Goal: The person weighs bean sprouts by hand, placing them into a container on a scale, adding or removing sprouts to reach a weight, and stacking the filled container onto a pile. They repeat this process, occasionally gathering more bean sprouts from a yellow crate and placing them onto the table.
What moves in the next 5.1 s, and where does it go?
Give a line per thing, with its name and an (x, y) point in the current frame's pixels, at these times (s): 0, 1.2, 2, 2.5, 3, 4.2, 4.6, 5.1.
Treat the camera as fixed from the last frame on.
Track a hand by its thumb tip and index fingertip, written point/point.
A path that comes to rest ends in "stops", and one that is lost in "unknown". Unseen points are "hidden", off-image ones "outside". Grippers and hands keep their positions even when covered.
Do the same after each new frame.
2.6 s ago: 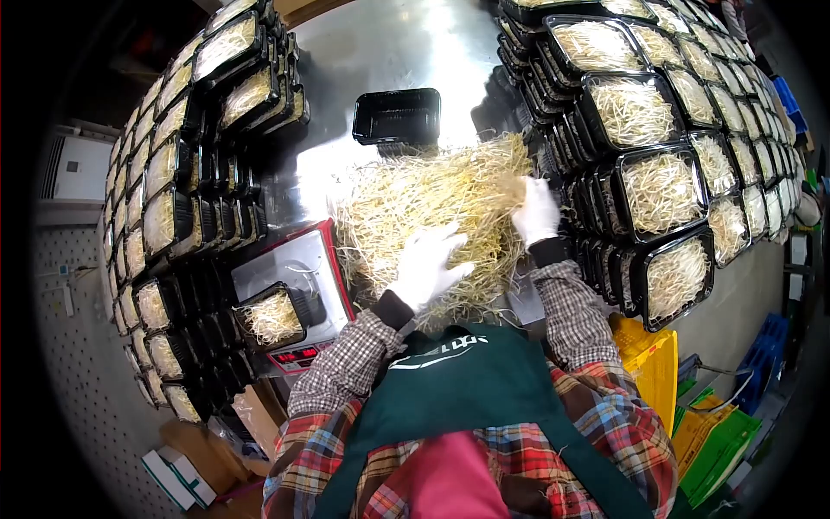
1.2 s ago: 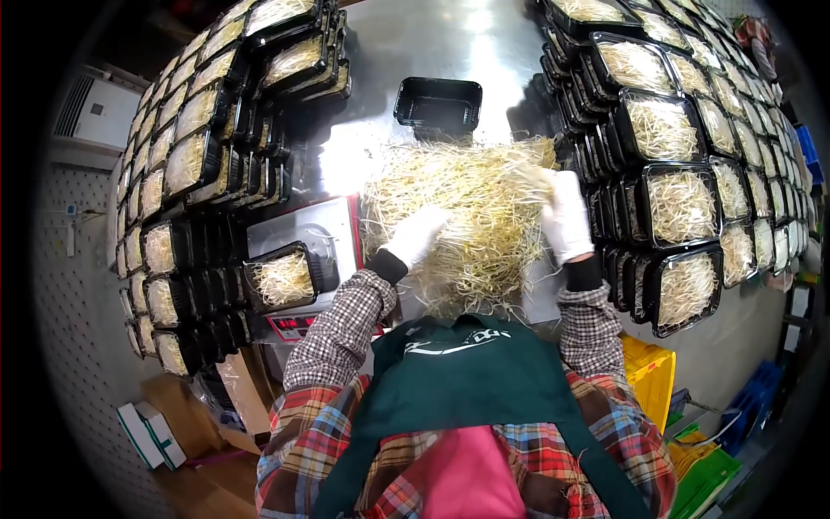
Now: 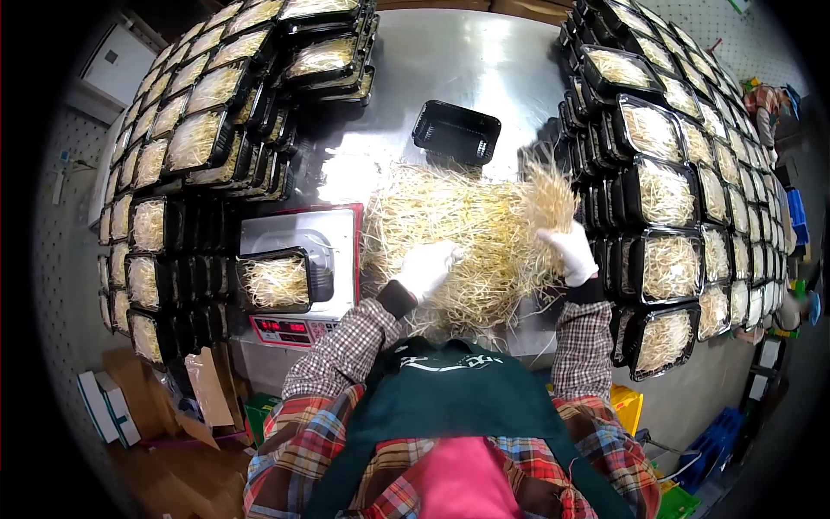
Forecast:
black plastic tray: (456, 131) (465, 127) (465, 128) (469, 138) (375, 120) (398, 109) stops
handful of bean sprouts: (550, 201) (470, 132) (467, 133) (467, 140) (377, 119) (399, 106) stops
handful of bean sprouts: hidden hidden (539, 218) (575, 204) (531, 123) (512, 130) stops
handful of bean sprouts: hidden hidden hidden hidden hidden (448, 283) (468, 241) (450, 300)
left hand: (451, 262)/(454, 249) (440, 130)/(441, 115) (430, 109)/(421, 112) (420, 137)/(412, 136) (338, 140)/(337, 145) (429, 321)/(435, 264) (436, 248)/(448, 213) (429, 336)/(424, 272)
right hand: (539, 232)/(540, 211) (529, 232)/(560, 184) (543, 229)/(550, 219) (570, 224)/(587, 202) (533, 138)/(544, 109) (454, 327)/(465, 263) (496, 249)/(483, 211) (477, 341)/(467, 279)

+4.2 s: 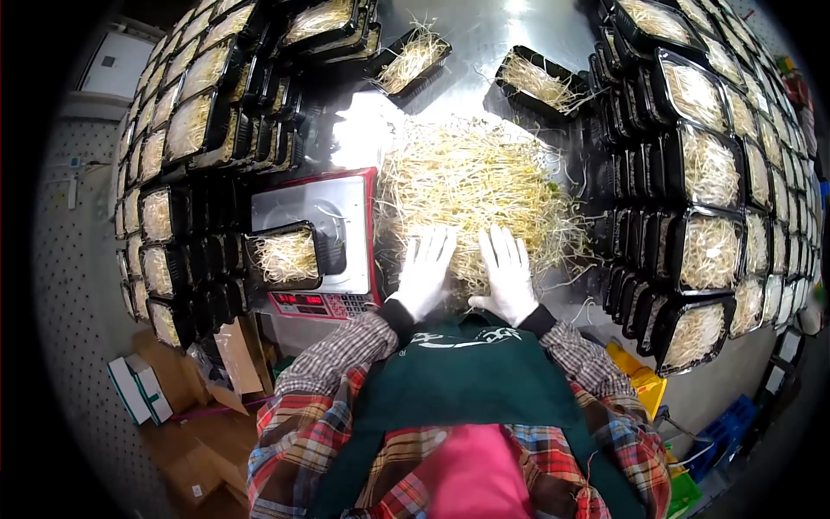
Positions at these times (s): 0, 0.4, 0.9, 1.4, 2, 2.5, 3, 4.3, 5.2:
handful of bean sprouts: (467, 253) (487, 210) (470, 271) (492, 257) (453, 265) (470, 255) (509, 237) (444, 248) (417, 253)
left hand: (447, 292)/(453, 233) (452, 216)/(464, 178) (448, 309)/(441, 241) (447, 256)/(452, 241) (449, 292)/(424, 229) (438, 255)/(439, 239) (440, 270)/(449, 237) (422, 295)/(405, 259) (281, 254)/(268, 235)
right hand: (473, 301)/(485, 233) (519, 219)/(503, 176) (498, 316)/(488, 250) (539, 260)/(533, 247) (479, 295)/(468, 236) (511, 261)/(494, 228) (547, 254)/(544, 219) (479, 272)/(475, 205) (442, 264)/(425, 211)

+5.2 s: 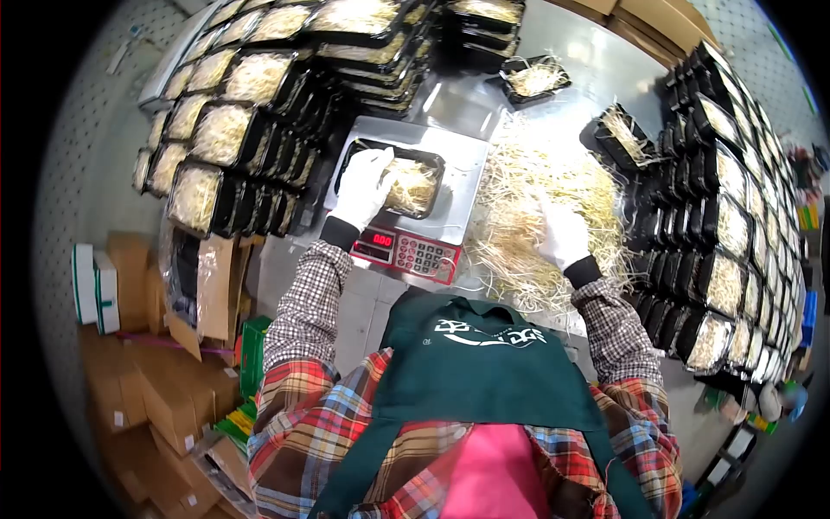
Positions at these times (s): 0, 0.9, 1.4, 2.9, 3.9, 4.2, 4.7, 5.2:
black plastic tray: (392, 179) (422, 178) (430, 183) (424, 183) (427, 186) (430, 184) (428, 185) (422, 186)
handful of bean sprouts: (521, 223) (539, 188) (433, 175) (425, 181) (438, 185) (443, 184) (444, 185) (421, 185)
left hand: (392, 174)/(389, 150) (369, 166)/(371, 144) (394, 179)/(390, 153) (393, 206)/(395, 131) (418, 211)/(423, 157) (435, 209)/(435, 154) (439, 202)/(444, 156) (318, 171)/(315, 147)
right hand: (539, 240)/(544, 190) (562, 219)/(539, 167) (392, 175)/(387, 161) (474, 181)/(485, 122) (548, 209)/(547, 198) (473, 180)/(472, 150) (482, 125)/(483, 116) (516, 147)/(520, 145)

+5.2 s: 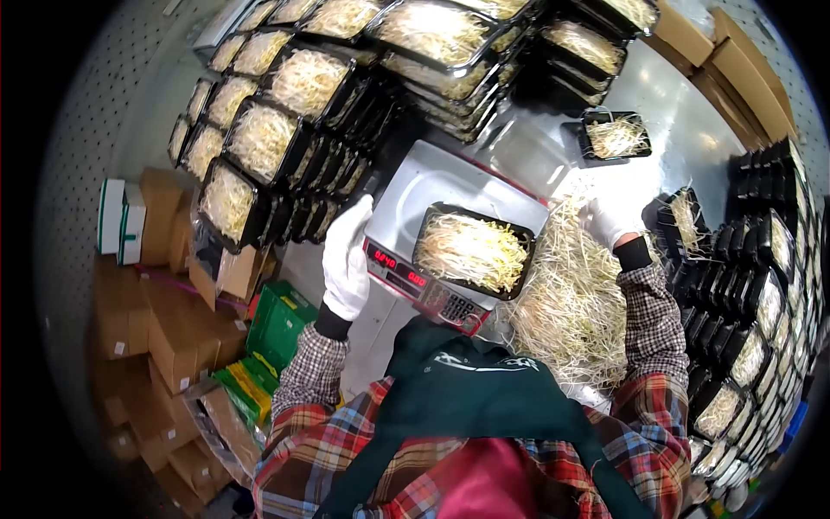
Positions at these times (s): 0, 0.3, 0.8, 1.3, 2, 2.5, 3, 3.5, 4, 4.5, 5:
black plastic tray: (473, 252) (473, 252) (473, 252) (473, 252) (473, 252) (473, 252) (477, 257) (475, 258) (464, 254) (463, 252) (559, 143)
clear plastic lid: (529, 153) (520, 147) (514, 147) (363, 306) (379, 294) (473, 238) (477, 255) (475, 257) (464, 253) (463, 250) (560, 141)
handful of bean sprouts: (473, 250) (473, 250) (473, 250) (473, 250) (473, 250) (473, 250) (477, 257) (475, 258) (464, 254) (463, 251) (557, 141)
left hand: (361, 246)/(362, 207) (352, 240)/(342, 201) (322, 236)/(338, 201) (301, 266)/(317, 249) (324, 250)/(331, 223) (442, 200)/(450, 189) (448, 218)/(456, 211) (430, 225)/(434, 219) (411, 255)/(416, 249) (448, 278)/(458, 287) (535, 154)/(530, 162)
right hand: (578, 218)/(582, 215) (525, 182)/(533, 173) (546, 193)/(550, 188) (458, 290)/(447, 279) (594, 305)/(607, 276) (529, 219)/(536, 209) (531, 234)/(531, 235) (521, 246)/(537, 237) (505, 276)/(531, 265) (442, 213)/(451, 199) (622, 245)/(625, 230)

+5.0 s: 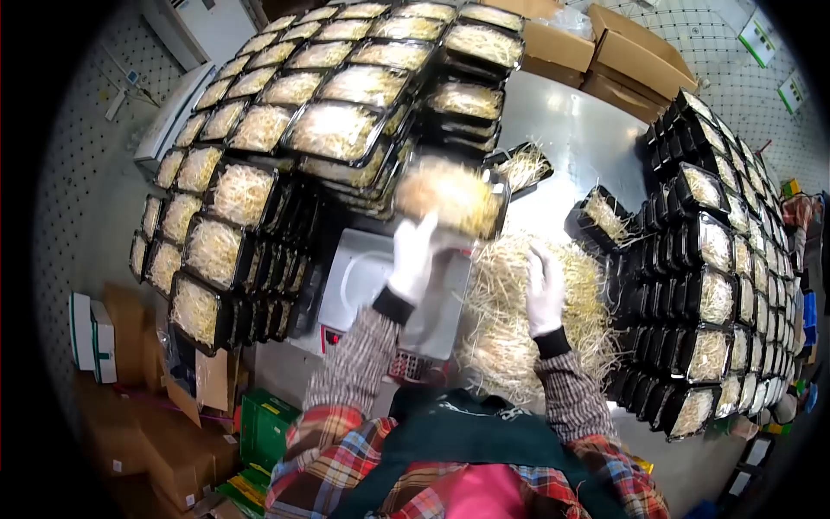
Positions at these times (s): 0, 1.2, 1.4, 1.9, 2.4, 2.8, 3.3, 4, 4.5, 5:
black plastic tray: (451, 197) (464, 88) stops
black plastic tray: (521, 170) (529, 172) (526, 198) (465, 295) (396, 313) stops
clear plastic lid: (451, 195) (464, 86) stops
handful of bean sprouts: (521, 169) (530, 172) (530, 197) (450, 302) (399, 318) stops
handful of bean sprouts: (449, 196) (465, 86) stops
handful of bean sprouts: hidden hidden hidden hidden hidden hidden hidden (549, 316) (547, 335) (520, 335)
left hand: (433, 213)/(433, 221) (442, 107)/(441, 112) (497, 164)/(486, 158) (432, 280)/(441, 270) (359, 304)/(335, 268) (511, 366)/(522, 318) (503, 292)/(517, 257) (528, 332)/(539, 286) (510, 336)/(520, 325) (517, 320)/(509, 287)
right hand: (534, 260)/(533, 247) (568, 178)/(562, 177) (571, 209)/(567, 204) (476, 326)/(470, 291) (470, 347)/(474, 316) (527, 358)/(551, 317) (547, 317)/(565, 261) (562, 333)/(564, 288) (589, 333)/(584, 328) (535, 354)/(536, 308)

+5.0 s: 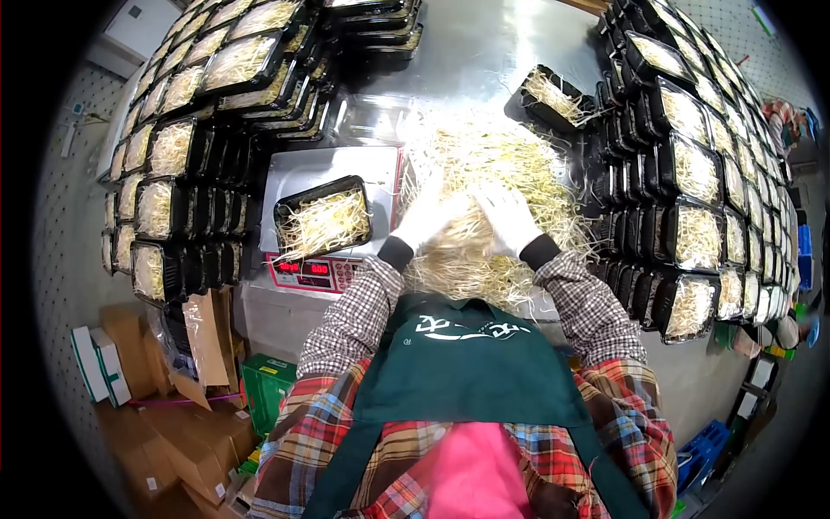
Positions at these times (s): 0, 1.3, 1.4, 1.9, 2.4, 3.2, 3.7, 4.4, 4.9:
black plastic tray: (322, 218) (322, 218) (322, 218) (322, 218) (322, 218) (342, 215) (312, 225) (324, 228) (324, 228)
handful of bean sprouts: (323, 222) (323, 222) (323, 222) (323, 222) (323, 222) (339, 219) hidden hidden hidden
handful of bean sprouts: (464, 223) (465, 206) (463, 209) (442, 210) (445, 222) (409, 192) (324, 220) (354, 213) (363, 219)
left hand: (457, 207)/(444, 173) (440, 260)/(432, 224) (440, 271)/(419, 236) (451, 250)/(444, 231) (259, 242)/(247, 221) (303, 221)/(304, 197) (333, 248)/(304, 189) (335, 235)/(327, 202) (336, 235)/(336, 196)
right hand: (488, 245)/(475, 189) (495, 216)/(497, 179) (495, 233)/(492, 170) (460, 235)/(457, 173) (473, 240)/(458, 175) (448, 206)/(419, 160) (323, 223)/(310, 190) (386, 196)/(381, 179) (401, 208)/(397, 206)

